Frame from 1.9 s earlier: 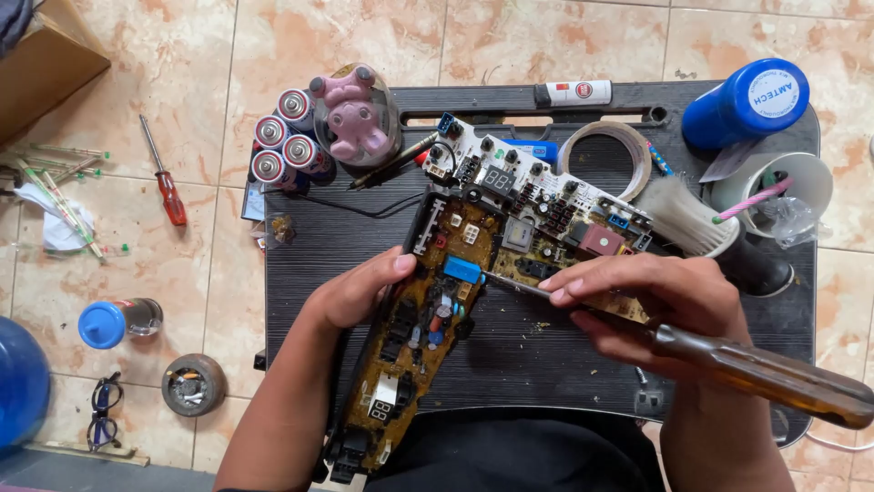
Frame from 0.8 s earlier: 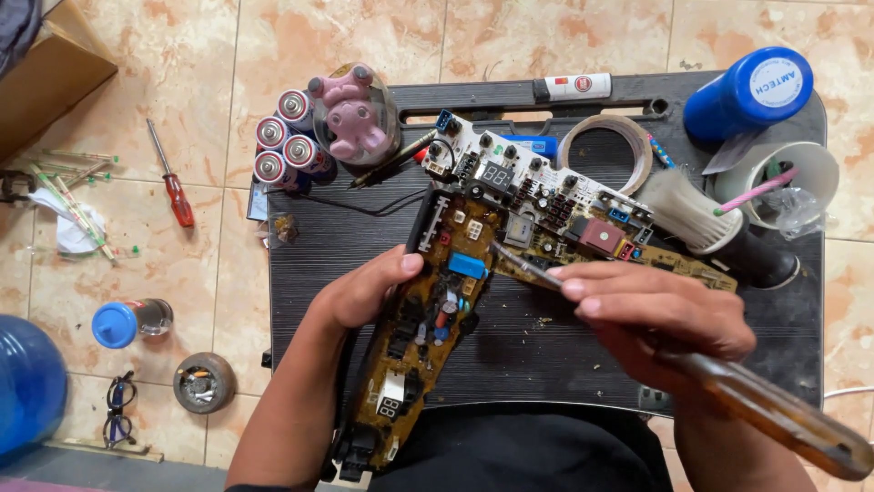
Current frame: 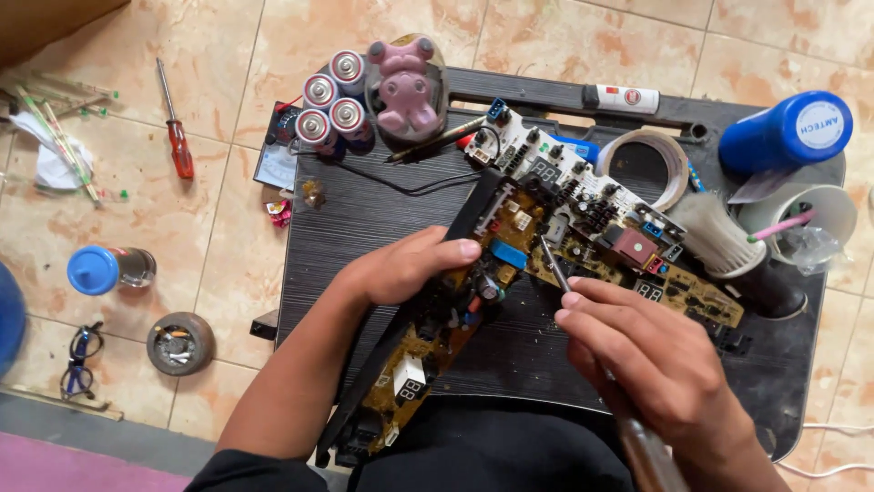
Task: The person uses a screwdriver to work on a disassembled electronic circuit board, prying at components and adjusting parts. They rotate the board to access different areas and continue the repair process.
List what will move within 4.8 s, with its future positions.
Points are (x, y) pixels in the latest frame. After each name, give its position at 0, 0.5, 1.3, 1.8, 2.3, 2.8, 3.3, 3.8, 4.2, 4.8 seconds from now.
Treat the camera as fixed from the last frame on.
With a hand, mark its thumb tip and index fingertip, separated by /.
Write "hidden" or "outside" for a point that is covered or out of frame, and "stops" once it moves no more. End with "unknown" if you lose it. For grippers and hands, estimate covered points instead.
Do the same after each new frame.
long brown circuit board in black casing: (437, 317) (419, 329) (434, 320) (442, 314) (441, 315) (426, 325) (434, 323) (434, 325) (444, 321) (442, 324)
large screwdriver with amber handle: (617, 403) (625, 376) (719, 302) (742, 328) (720, 338) (644, 344) (677, 293) (696, 270) (730, 313) (660, 344)
left hand: (479, 247)/(475, 299) (477, 298)/(460, 311) (480, 301)/(468, 305) (480, 284)/(475, 293) (488, 280)/(474, 302) (485, 303)/(472, 305) (485, 302)/(461, 291) (485, 302)/(470, 299) (490, 291)/(480, 308) (492, 294)/(475, 308)
right hand: (577, 346)/(563, 317) (576, 319)/(559, 312) (620, 276)/(608, 272) (636, 310)/(638, 295) (635, 307)/(647, 296) (568, 299)/(581, 300) (589, 265)/(601, 269) (604, 251)/(622, 256) (630, 290)/(641, 283) (584, 293)/(595, 298)

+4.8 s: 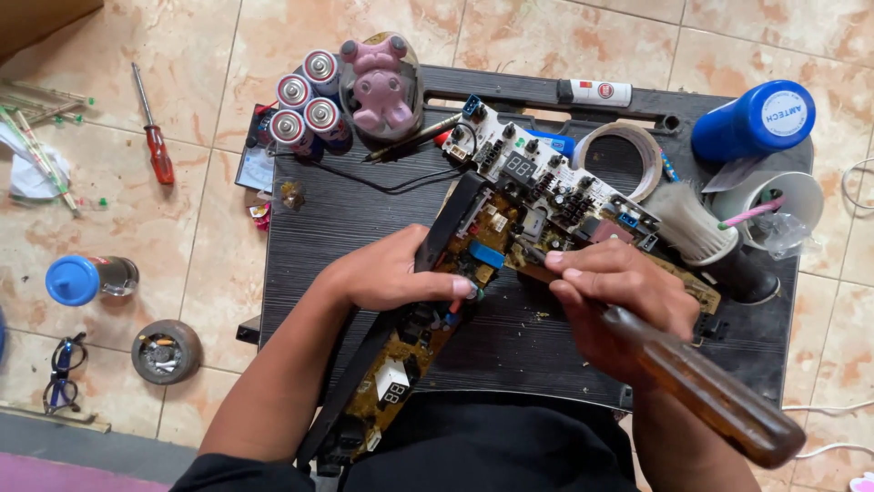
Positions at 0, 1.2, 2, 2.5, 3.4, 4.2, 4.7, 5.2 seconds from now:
long brown circuit board in black casing: (422, 318) (425, 318) (427, 314) (426, 314) (433, 308) (417, 294) stops
large screwdriver with amber handle: (631, 328) (676, 287) (676, 310) (680, 291) (739, 310) (701, 276) (692, 246) (704, 245)
left hand: (470, 287)/(455, 301) (467, 295)/(457, 302) (470, 293)/(458, 295) (468, 291)/(455, 297) (473, 279)/(459, 297) (400, 227)/(466, 213) (407, 220)/(455, 218) (409, 219)/(457, 230)
right hand: (557, 282)/(568, 286) (582, 268)/(594, 272) (590, 276)/(600, 275) (588, 263)/(596, 266) (656, 283)/(673, 280) (612, 252)/(635, 248) (611, 230)/(627, 231) (638, 225)/(652, 231)

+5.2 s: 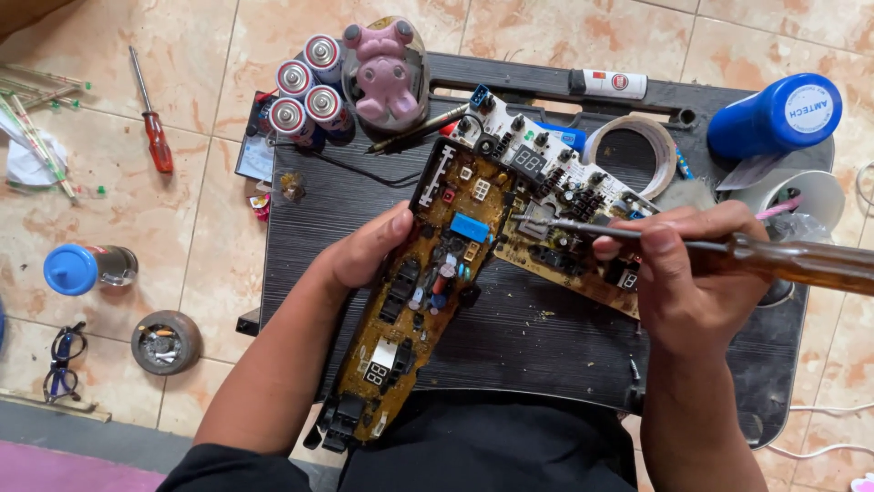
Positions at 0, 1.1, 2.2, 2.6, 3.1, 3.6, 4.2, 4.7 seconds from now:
long brown circuit board in black casing: (417, 292) (417, 297) (422, 302) (420, 304) (416, 308) (419, 307) (428, 306) (431, 305)
large screwdriver with amber handle: (724, 249) (654, 336) (741, 305) (694, 332) (678, 328) (698, 305) (766, 341) (687, 360)
left hand: (413, 216)/(462, 228) (415, 229)/(452, 257) (441, 241)/(450, 281) (442, 241)/(447, 276) (447, 257)/(443, 288) (453, 261)/(450, 295) (458, 255)/(457, 292) (457, 255)/(459, 293)
right hand: (654, 227)/(668, 233) (568, 289)/(587, 296) (645, 271)/(699, 256) (607, 284)/(653, 264) (598, 292)/(600, 273) (614, 271)/(611, 264) (692, 311)/(709, 281) (600, 312)/(614, 300)

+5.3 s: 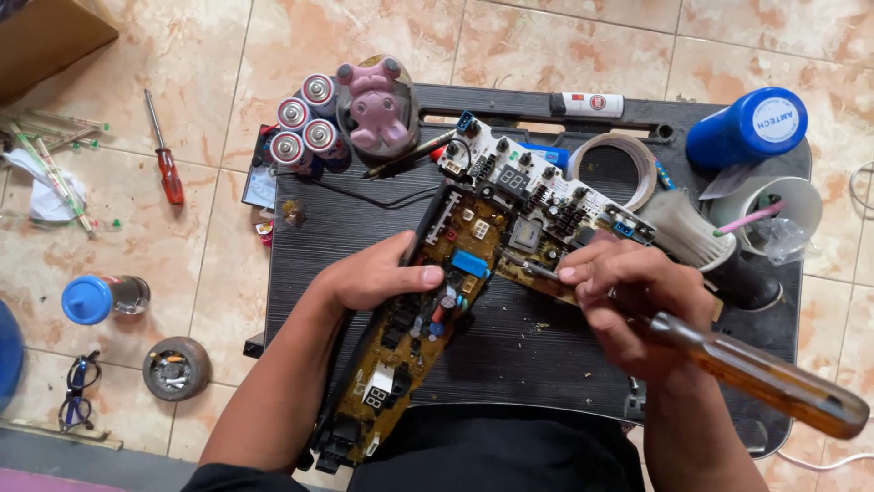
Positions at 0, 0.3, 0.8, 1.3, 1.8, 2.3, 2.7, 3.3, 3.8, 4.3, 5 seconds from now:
large screwdriver with amber handle: (672, 329) (682, 324) (681, 308) (693, 327) (658, 363) (647, 373) (673, 337) (671, 308) (676, 305) (670, 296) (748, 302)
left hand: (444, 277)/(440, 301) (440, 270)/(445, 293) (439, 275)/(442, 293) (446, 272)/(447, 306) (432, 270)/(448, 298) (447, 277)/(452, 297) (446, 276)/(454, 302) (452, 288)/(467, 292) (444, 290)/(460, 300) (442, 288)/(455, 298) (437, 296)/(440, 318)
right hand: (594, 310)/(589, 290) (603, 300)/(600, 288) (603, 282)/(601, 279) (622, 307)/(621, 288) (582, 312)/(586, 309) (568, 319)/(571, 323) (592, 287)/(596, 300) (586, 274)/(590, 283) (585, 278)/(594, 285) (583, 275)/(590, 279) (669, 278)/(680, 270)

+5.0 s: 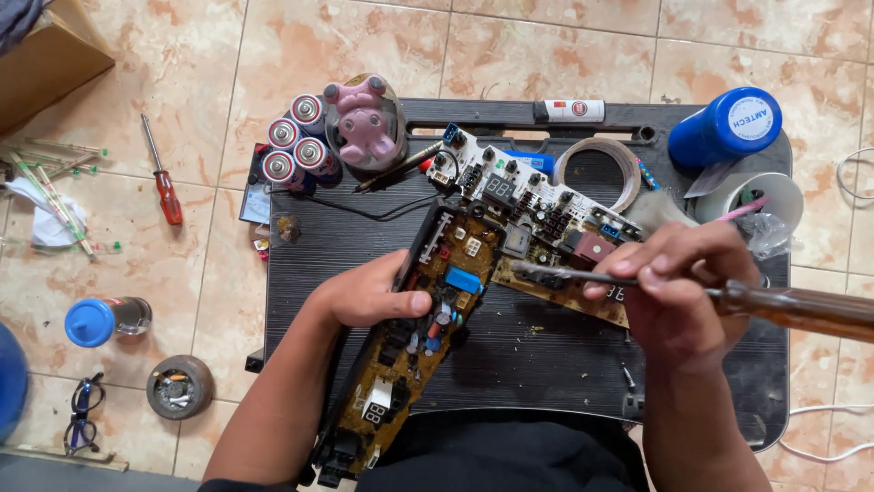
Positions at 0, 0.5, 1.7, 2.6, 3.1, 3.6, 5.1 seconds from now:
large screwdriver with amber handle: (724, 297) (651, 330) (644, 385) (665, 336) (656, 338) (647, 344) (651, 348)
left hand: (428, 304)/(434, 325) (425, 304)/(437, 313) (429, 302)/(439, 316) (413, 295)/(453, 287) (412, 294)/(445, 279) (425, 304)/(449, 299) (452, 315)/(451, 328)
right hand: (649, 277)/(659, 269) (574, 311)/(571, 293) (559, 355)/(549, 334) (570, 324)/(578, 305) (562, 317)/(569, 309) (559, 328)/(558, 309) (562, 317)/(577, 315)

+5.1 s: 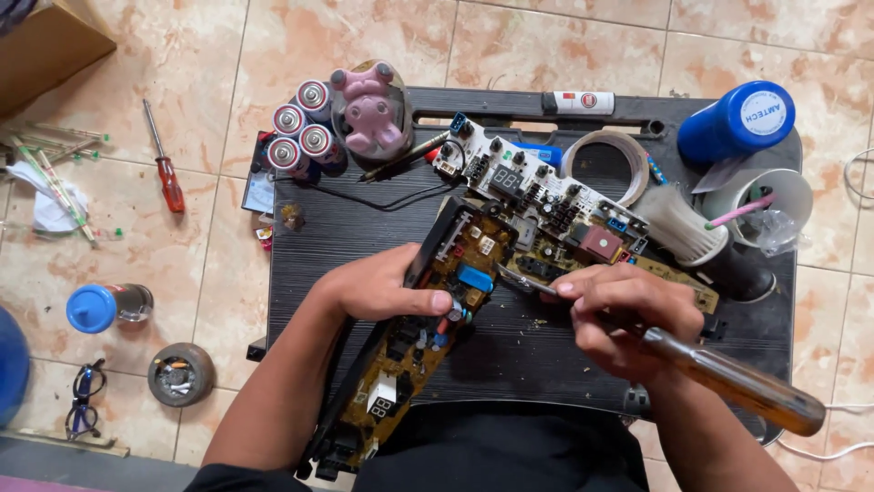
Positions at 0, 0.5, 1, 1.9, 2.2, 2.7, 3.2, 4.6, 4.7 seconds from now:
large screwdriver with amber handle: (660, 342) (690, 333) (717, 303) (688, 323) (687, 317) (677, 318) (718, 305) (661, 307) (655, 309)
left hand: (460, 305)/(457, 319) (460, 311)/(449, 324) (456, 313)/(452, 320) (442, 303)/(446, 309) (443, 303)/(445, 317) (447, 312)/(449, 314) (438, 307)/(455, 305) (444, 326)/(451, 324) (447, 326)/(451, 324)
right hand: (570, 309)/(586, 308) (599, 311)/(604, 306) (629, 292)/(656, 282) (606, 303)/(626, 295) (599, 301)/(618, 293) (586, 305)/(606, 294) (658, 292)/(670, 278) (577, 305)/(582, 294) (570, 305)/(576, 294)

